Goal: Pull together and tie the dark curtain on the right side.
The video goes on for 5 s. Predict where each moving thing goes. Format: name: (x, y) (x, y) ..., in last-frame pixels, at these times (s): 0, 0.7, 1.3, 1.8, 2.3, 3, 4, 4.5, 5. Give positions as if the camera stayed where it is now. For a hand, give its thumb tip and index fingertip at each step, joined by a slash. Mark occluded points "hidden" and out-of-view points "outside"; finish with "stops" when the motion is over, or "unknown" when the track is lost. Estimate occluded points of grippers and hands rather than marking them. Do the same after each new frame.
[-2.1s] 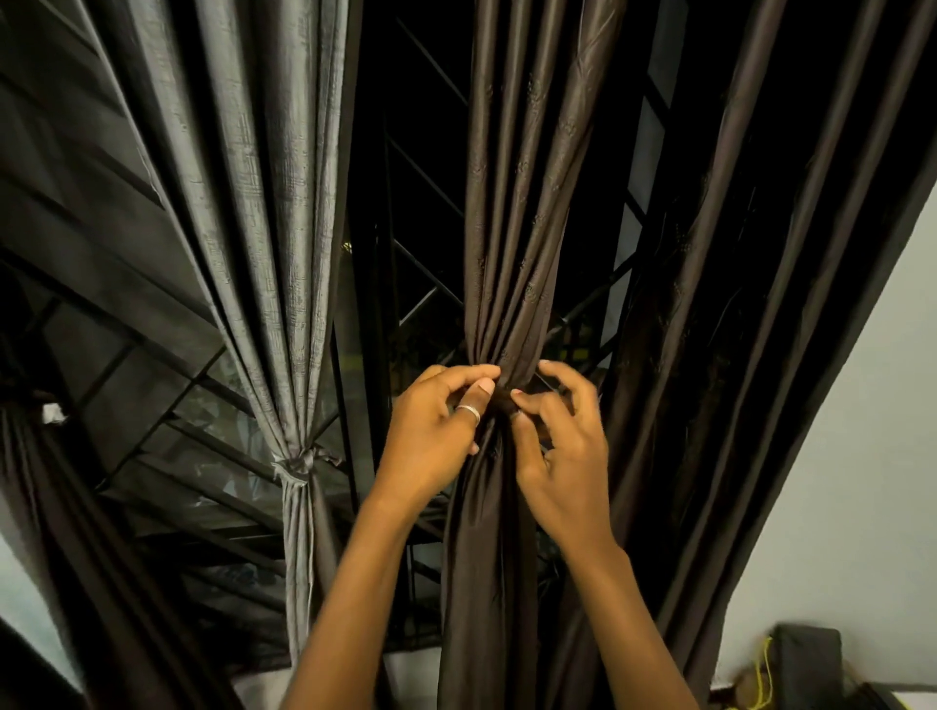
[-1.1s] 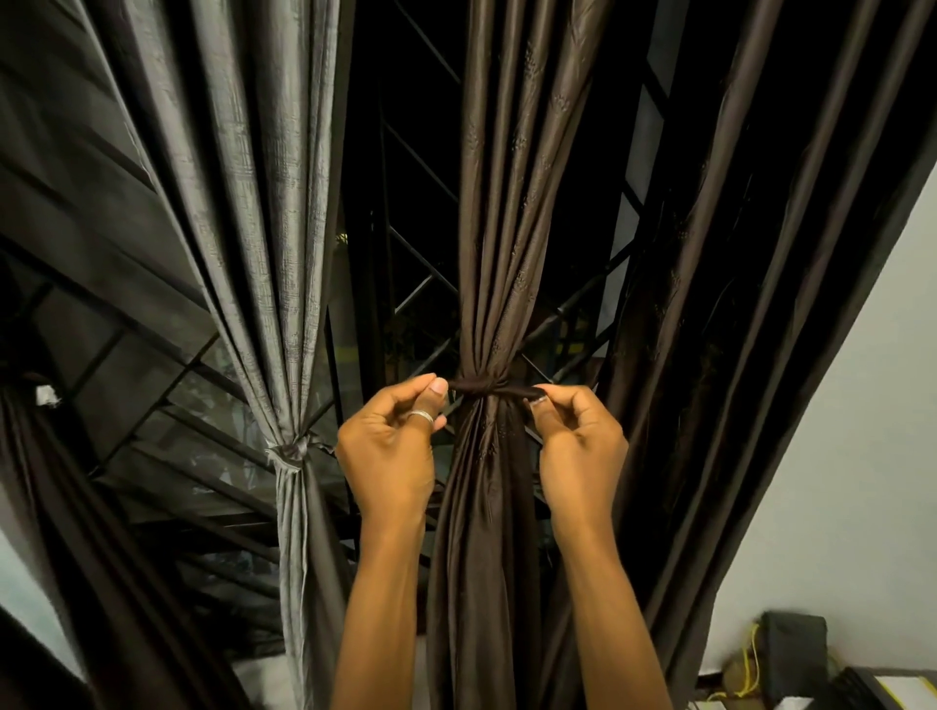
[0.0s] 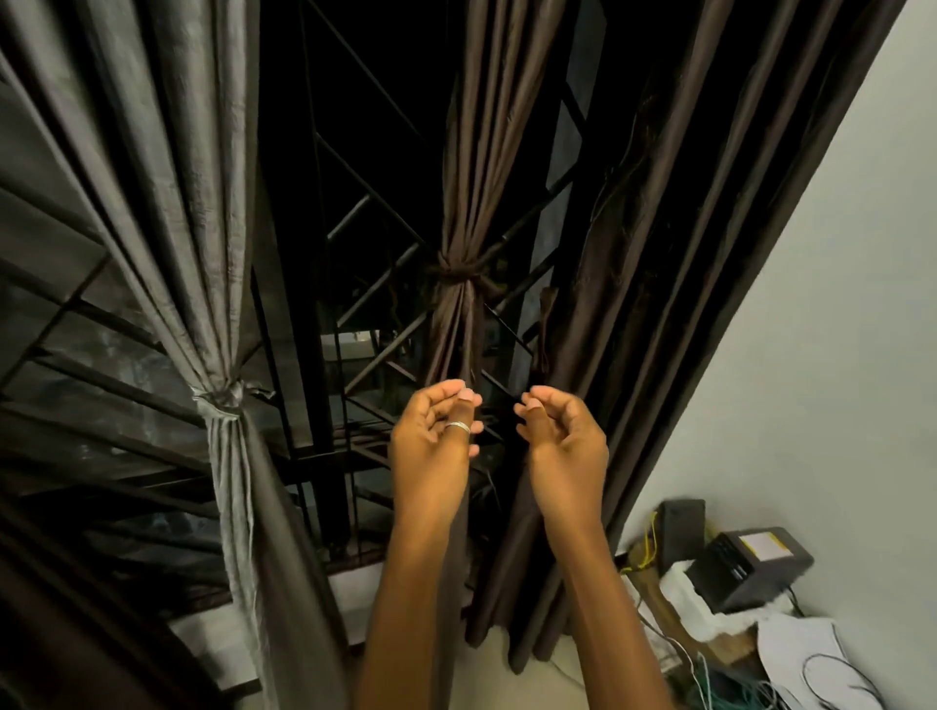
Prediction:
dark brown curtain: (659, 278) (659, 278) (658, 263) (638, 267) (615, 279) (646, 274) (657, 273) (654, 277) (676, 275)
left hand: (461, 394)/(461, 379) (594, 350)/(601, 342) (642, 287)/(597, 287) (583, 290)/(577, 297) (540, 287)/(527, 288) (626, 303)/(631, 312) (612, 295)/(623, 331) (652, 305)/(654, 332) (657, 307)/(657, 330)
right hand: (536, 405)/(534, 389) (615, 297)/(636, 284) (596, 324)/(588, 334) (670, 309)/(683, 293) (741, 309)/(746, 317) (623, 330)/(618, 327) (734, 285)/(785, 268) (700, 331)/(705, 323) (641, 341)/(642, 339)

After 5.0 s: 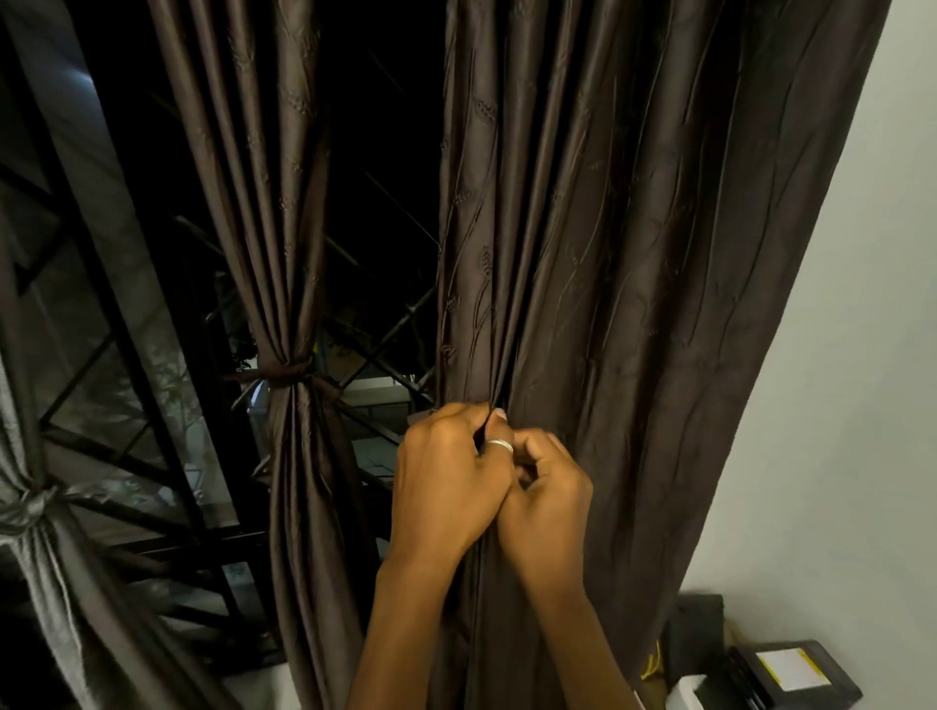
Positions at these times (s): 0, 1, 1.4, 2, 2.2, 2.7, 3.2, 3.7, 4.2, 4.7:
dark brown curtain: (578, 359) (569, 354) (548, 356) (544, 358) (553, 354) (536, 349) (533, 343) (549, 346) (543, 354) (544, 357)
left hand: (498, 414)/(504, 441) (458, 400)/(453, 449) (504, 407)/(502, 449) (538, 416)/(537, 430) (573, 412)/(527, 418) (510, 395)/(484, 357) (496, 404)/(504, 377) (518, 424)/(506, 429) (526, 415)/(513, 419) (516, 416)/(497, 392)
right hand: (498, 449)/(487, 451) (697, 391)/(731, 380) (570, 437)/(568, 439) (512, 452)/(513, 436) (548, 421)/(525, 438) (536, 412)/(567, 372) (537, 419)/(522, 383) (538, 405)/(554, 421) (514, 434)/(515, 455) (515, 434)/(512, 417)

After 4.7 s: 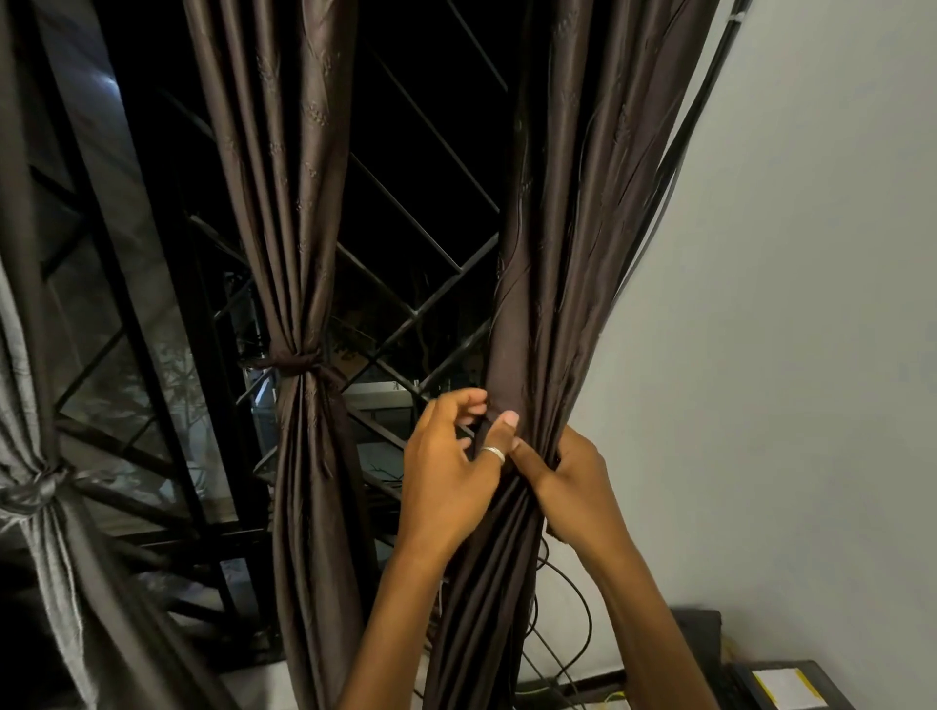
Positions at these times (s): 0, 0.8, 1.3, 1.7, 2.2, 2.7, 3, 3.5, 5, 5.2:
brown fabric tieback: hidden (579, 532) (566, 516) (556, 504) (544, 490) (506, 465) (520, 450) (530, 449) (527, 430) (525, 429)
left hand: (512, 415)/(495, 392) (493, 409)/(521, 422) (524, 475)/(510, 421) (527, 451)/(500, 432) (513, 458)/(512, 450) (526, 470)/(522, 437) (510, 448)/(519, 441) (521, 430)/(528, 441) (506, 465)/(510, 459) (508, 465)/(508, 473)
right hand: (511, 434)/(509, 417) (529, 444)/(524, 433) (524, 434)/(533, 438) (530, 434)/(551, 450) (549, 452)/(557, 435) (543, 465)/(521, 440) (527, 483)/(529, 445) (501, 503)/(490, 477) (521, 426)/(519, 434) (522, 426)/(519, 431)

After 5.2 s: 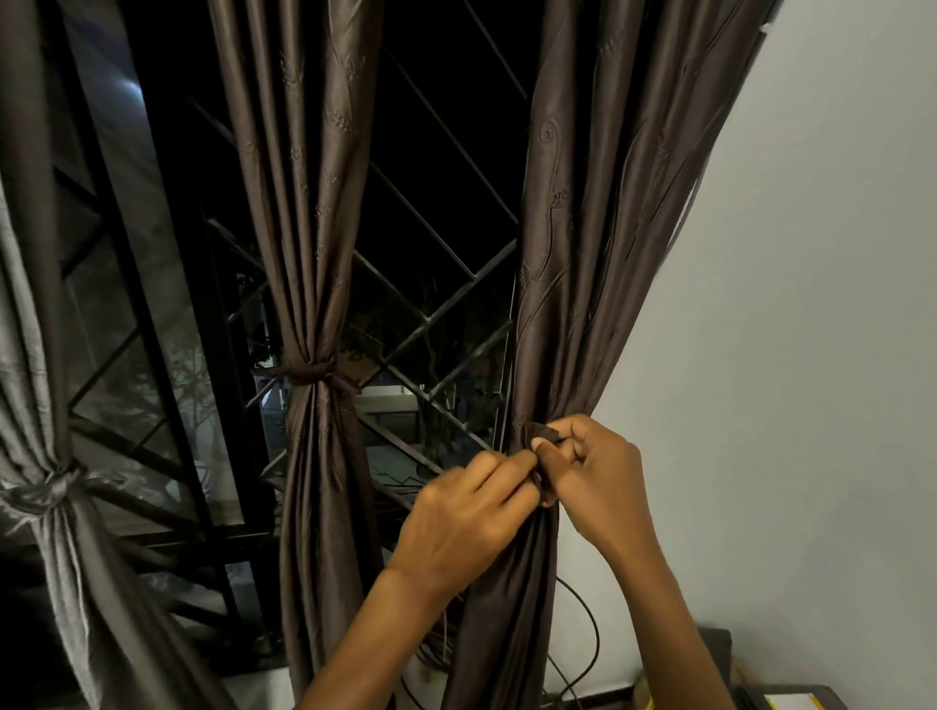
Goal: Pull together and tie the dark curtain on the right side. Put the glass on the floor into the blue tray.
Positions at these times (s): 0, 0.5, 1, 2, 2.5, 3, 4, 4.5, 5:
dark brown curtain: (565, 359) (562, 362) (560, 364) (564, 363) (560, 365) (559, 361) outside stops
brown fabric tieback: (540, 442) (538, 446) (548, 462) (551, 469) (532, 478) (530, 473) (528, 434) (528, 434) hidden
left hand: (523, 478)/(523, 486) (529, 478)/(513, 496) (531, 472)/(520, 470) (539, 463)/(527, 479) (504, 468)/(503, 488) (478, 462)/(480, 478) (473, 497)/(474, 497) (361, 642)/(364, 625) outside
right hand: (536, 438)/(534, 444) (559, 418)/(535, 441) (579, 437)/(584, 436) (546, 488)/(535, 479) (547, 489)/(530, 488) (567, 485)/(555, 483) (555, 496)/(561, 481) (428, 598)/(422, 597) outside

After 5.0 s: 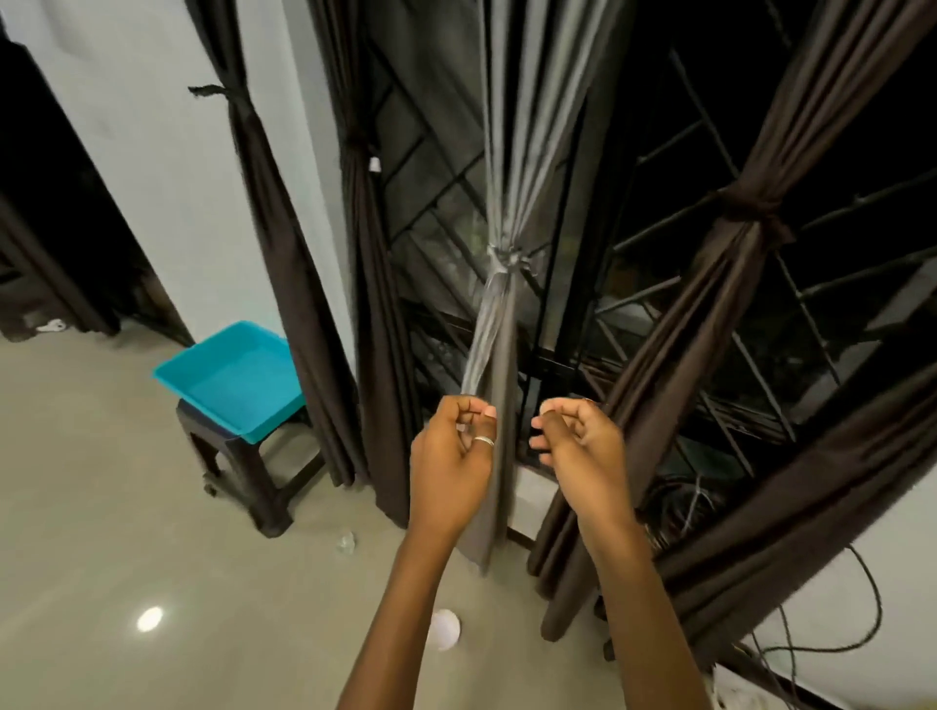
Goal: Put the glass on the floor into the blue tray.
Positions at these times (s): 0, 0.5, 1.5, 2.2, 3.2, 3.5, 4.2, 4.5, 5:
clear faceted glass: (347, 542) (347, 542) (347, 542) (347, 542) (347, 542) (347, 542) (341, 539) (334, 520) (293, 462)
left hand: (484, 420)/(490, 409) (286, 402)/(281, 397) (299, 356)/(306, 350) (266, 392)/(271, 393) (325, 524)/(325, 519) (333, 532)/(331, 526) (330, 535)/(337, 526) (322, 513)/(330, 502) (281, 455)/(292, 443)
right hand: (548, 409)/(541, 404) (340, 388)/(331, 386) (351, 345)/(347, 349) (290, 405)/(286, 400) (338, 527)/(343, 528) (345, 540)/(351, 547) (343, 543)/(349, 541) (336, 522)/(348, 523) (297, 462)/(308, 463)

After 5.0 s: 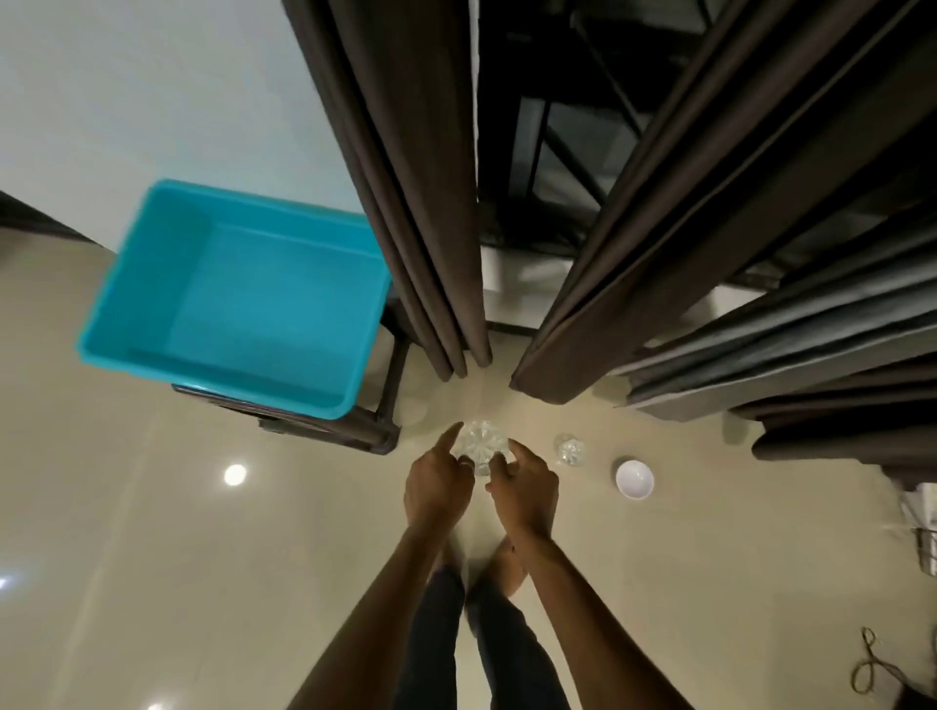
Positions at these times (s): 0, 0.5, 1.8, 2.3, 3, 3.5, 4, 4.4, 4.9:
clear faceted glass: (480, 447) (418, 434) (112, 219) (169, 227) (205, 240) stops
left hand: (462, 451)/(458, 417) (400, 440)/(403, 411) (83, 222)/(105, 207) (146, 228)/(163, 220) (182, 243)/(196, 229) (147, 230)/(148, 227) (149, 262)/(159, 261) (193, 336)/(203, 321) (389, 502)/(398, 485)
right hand: (498, 452)/(502, 437) (445, 443)/(439, 433) (117, 231)/(123, 232) (162, 232)/(181, 235) (202, 246)/(221, 245) (191, 241)/(231, 240) (190, 269)/(234, 269) (243, 359)/(271, 352) (445, 538)/(447, 530)

